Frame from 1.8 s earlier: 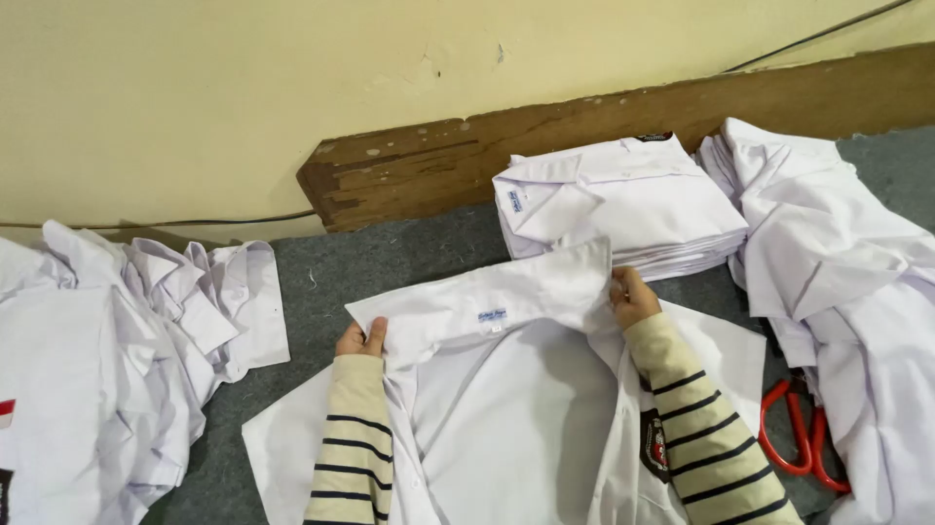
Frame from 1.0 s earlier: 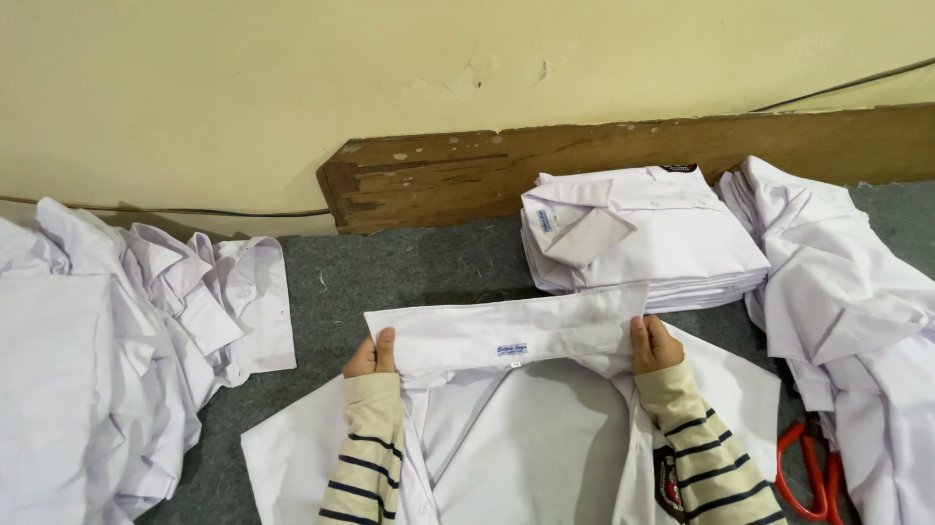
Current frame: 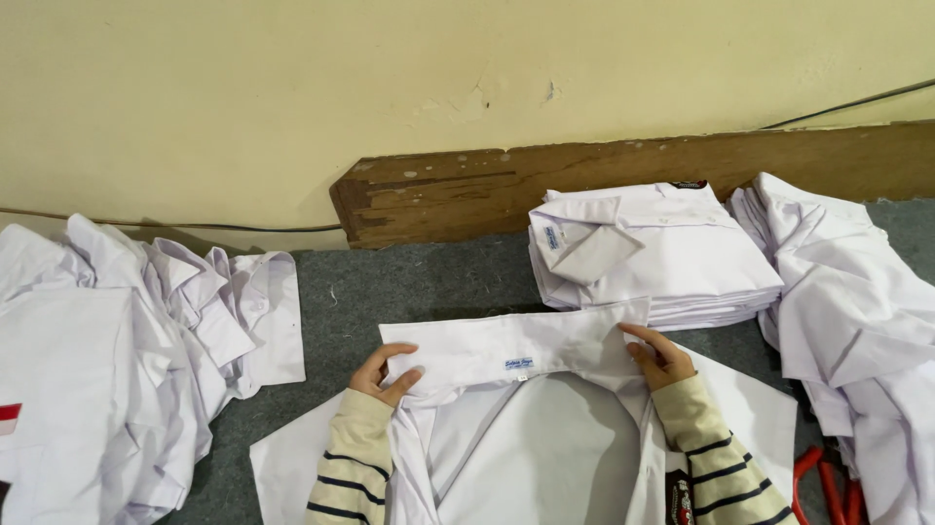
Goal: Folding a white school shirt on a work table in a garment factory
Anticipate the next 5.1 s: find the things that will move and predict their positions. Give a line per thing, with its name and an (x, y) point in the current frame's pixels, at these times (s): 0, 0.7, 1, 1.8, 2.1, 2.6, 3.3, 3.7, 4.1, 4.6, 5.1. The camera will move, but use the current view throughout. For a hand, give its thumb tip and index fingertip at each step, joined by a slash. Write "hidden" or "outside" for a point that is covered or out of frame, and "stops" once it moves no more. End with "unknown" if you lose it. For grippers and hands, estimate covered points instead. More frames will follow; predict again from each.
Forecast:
left hand: (417, 371)/(411, 349) (419, 376)/(412, 355) (420, 375)/(412, 356) (420, 379)/(410, 356) (418, 379)/(409, 356) (416, 381)/(404, 357) (414, 380)/(400, 354) (409, 377)/(405, 372) (411, 376)/(403, 377) (410, 372)/(412, 368) (410, 370)/(403, 376)
right hand: (633, 347)/(625, 329) (629, 353)/(628, 326) (630, 352)/(630, 327) (631, 354)/(629, 326) (633, 353)/(632, 326) (633, 353)/(634, 327) (635, 352)/(637, 328) (641, 351)/(635, 333) (639, 351)/(631, 345) (641, 347)/(641, 350) (638, 349)/(639, 357)

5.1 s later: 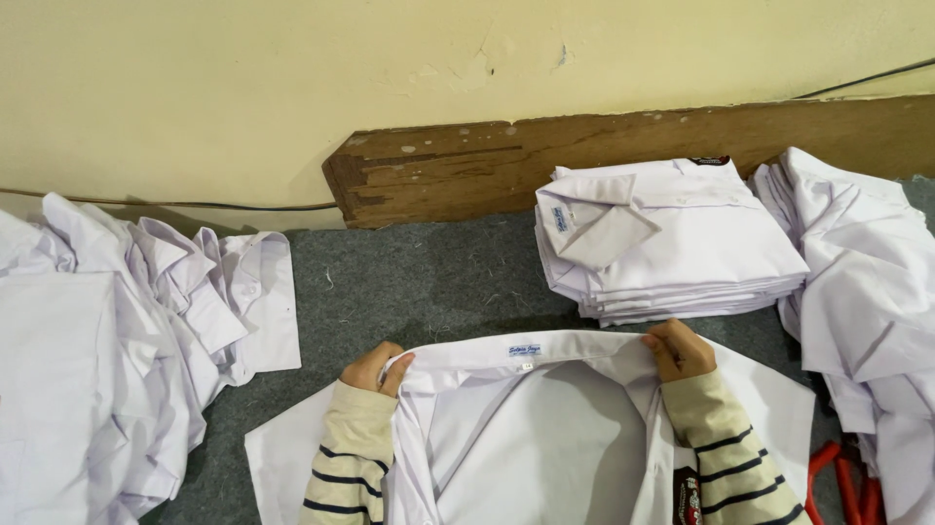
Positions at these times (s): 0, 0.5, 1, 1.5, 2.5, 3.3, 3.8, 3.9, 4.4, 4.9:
white short-sleeved school shirt: (529, 437) (534, 452) (555, 440) (551, 438) (546, 439) (517, 420) (508, 428) (510, 429) (507, 430) (521, 423)
left hand: (408, 357)/(402, 363) (422, 362)/(429, 333) (529, 339)/(525, 325) (537, 324)/(534, 320) (519, 298)/(516, 302) (475, 316)/(476, 307) (400, 350)/(398, 335) (393, 356)/(391, 341) (335, 329)/(347, 316) (411, 344)/(410, 334)
right hand: (649, 337)/(649, 345) (640, 333)/(642, 334) (644, 333)/(647, 333) (597, 348)/(611, 305) (621, 344)/(648, 351) (534, 301)/(546, 299) (537, 301)/(549, 297) (536, 301)/(549, 298) (539, 302)/(551, 300) (598, 327)/(602, 304)

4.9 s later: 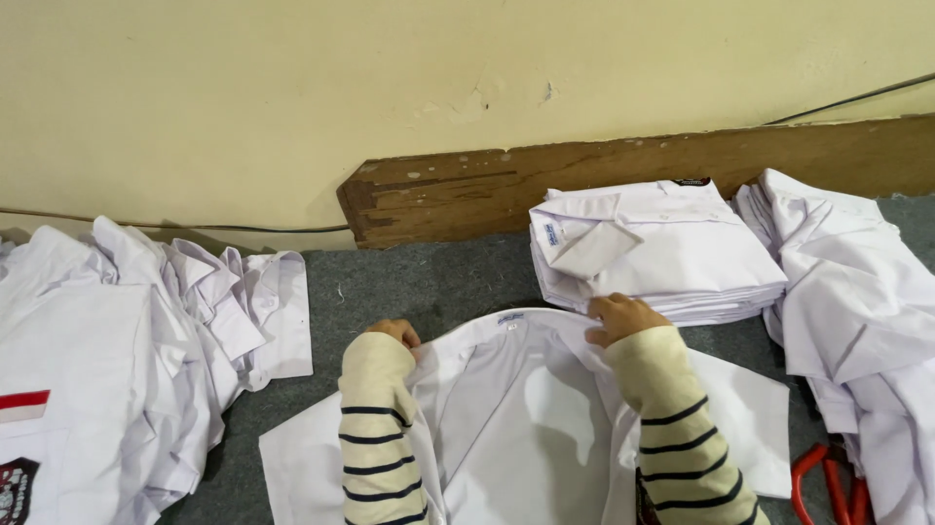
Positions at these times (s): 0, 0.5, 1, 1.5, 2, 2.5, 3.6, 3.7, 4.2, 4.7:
white short-sleeved school shirt: (519, 430) (522, 425) (527, 444) (540, 438) (541, 435) (547, 437) (548, 432) (549, 433) (546, 434) (528, 427)
left hand: (414, 355)/(414, 346) (453, 346)/(443, 324) (515, 323)/(504, 338) (538, 335)/(530, 328) (532, 321)/(523, 315) (547, 326)/(538, 318) (550, 330)/(539, 331) (548, 330)/(537, 332) (549, 328)/(539, 326) (459, 329)/(468, 312)
right hand: (590, 337)/(593, 315) (586, 330)/(594, 324) (516, 374)/(524, 358) (587, 352)/(594, 337) (647, 344)/(661, 338) (618, 330)/(622, 293) (568, 323)/(570, 319) (564, 319)/(558, 314) (568, 314)/(568, 312) (557, 328)/(559, 310)

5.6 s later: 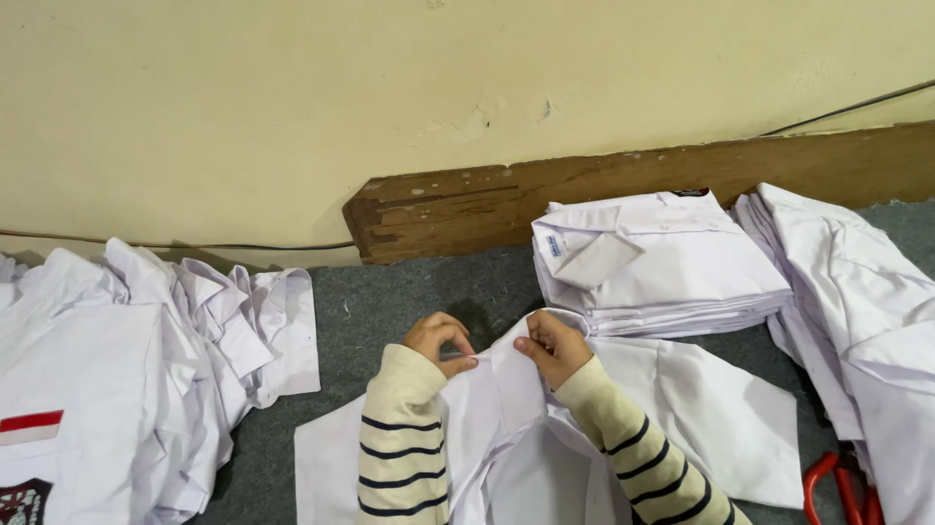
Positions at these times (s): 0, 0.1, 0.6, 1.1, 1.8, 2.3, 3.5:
left hand: (475, 364)/(465, 352) (475, 363)/(469, 350) (492, 369)/(484, 347) (492, 361)/(492, 350) (500, 362)/(501, 354) (487, 351)/(486, 345) (494, 370)/(482, 339)
right hand: (519, 340)/(531, 337) (517, 338)/(530, 336) (516, 332)/(525, 329) (524, 349)/(533, 341) (522, 329)/(533, 343) (520, 337)/(532, 346) (504, 353)/(509, 339)

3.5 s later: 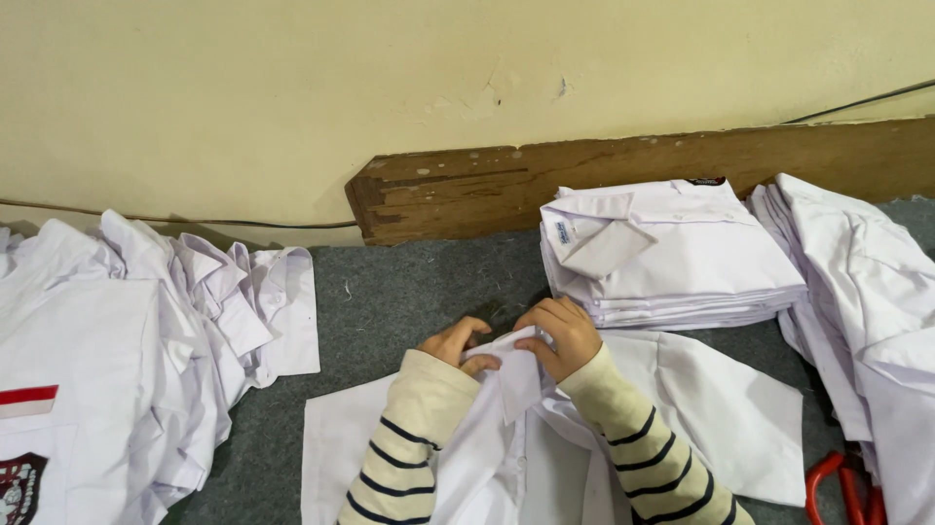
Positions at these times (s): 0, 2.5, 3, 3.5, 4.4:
white short-sleeved school shirt: (535, 445) (535, 474) (533, 471) (525, 448) (521, 429)
left hand: (501, 359)/(489, 327) (520, 359)/(512, 351) (516, 357)/(511, 323) (482, 325)/(473, 307) (486, 306)/(472, 308)

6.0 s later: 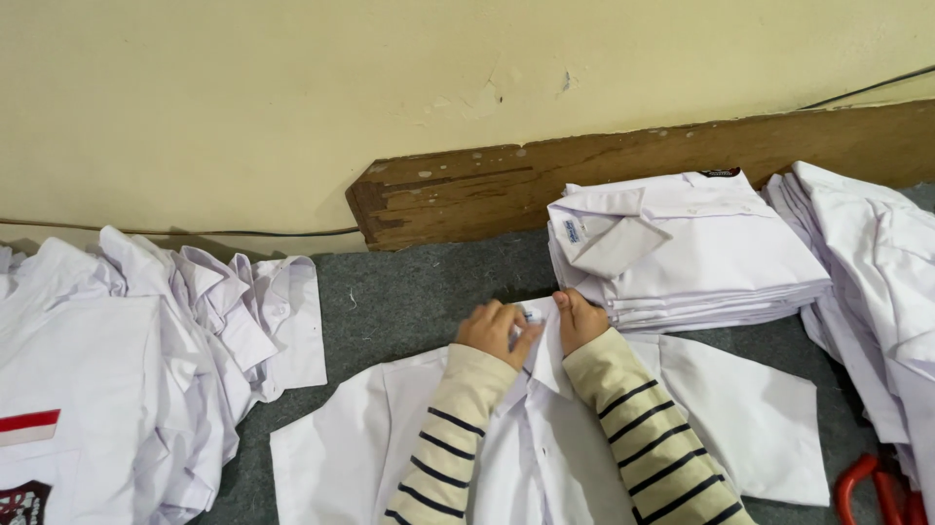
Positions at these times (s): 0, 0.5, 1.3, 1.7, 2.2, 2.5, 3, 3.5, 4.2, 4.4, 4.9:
left hand: (541, 331)/(520, 327) (543, 337)/(538, 324) (541, 334)/(537, 326) (545, 336)/(543, 331) (536, 334)/(541, 319) (541, 337)/(539, 322) (543, 342)/(535, 314) (538, 348)/(539, 322) (543, 363)/(548, 347) (544, 358)/(551, 342) (540, 368)/(531, 361)
right hand: (559, 292)/(561, 306) (554, 313)/(547, 302) (576, 323)/(577, 317) (578, 323)/(584, 322) (554, 316)/(553, 300) (537, 314)/(537, 307) (537, 312)/(547, 313) (570, 340)/(569, 328) (542, 363)/(564, 365) (549, 362)/(564, 367) (552, 378)/(567, 379)

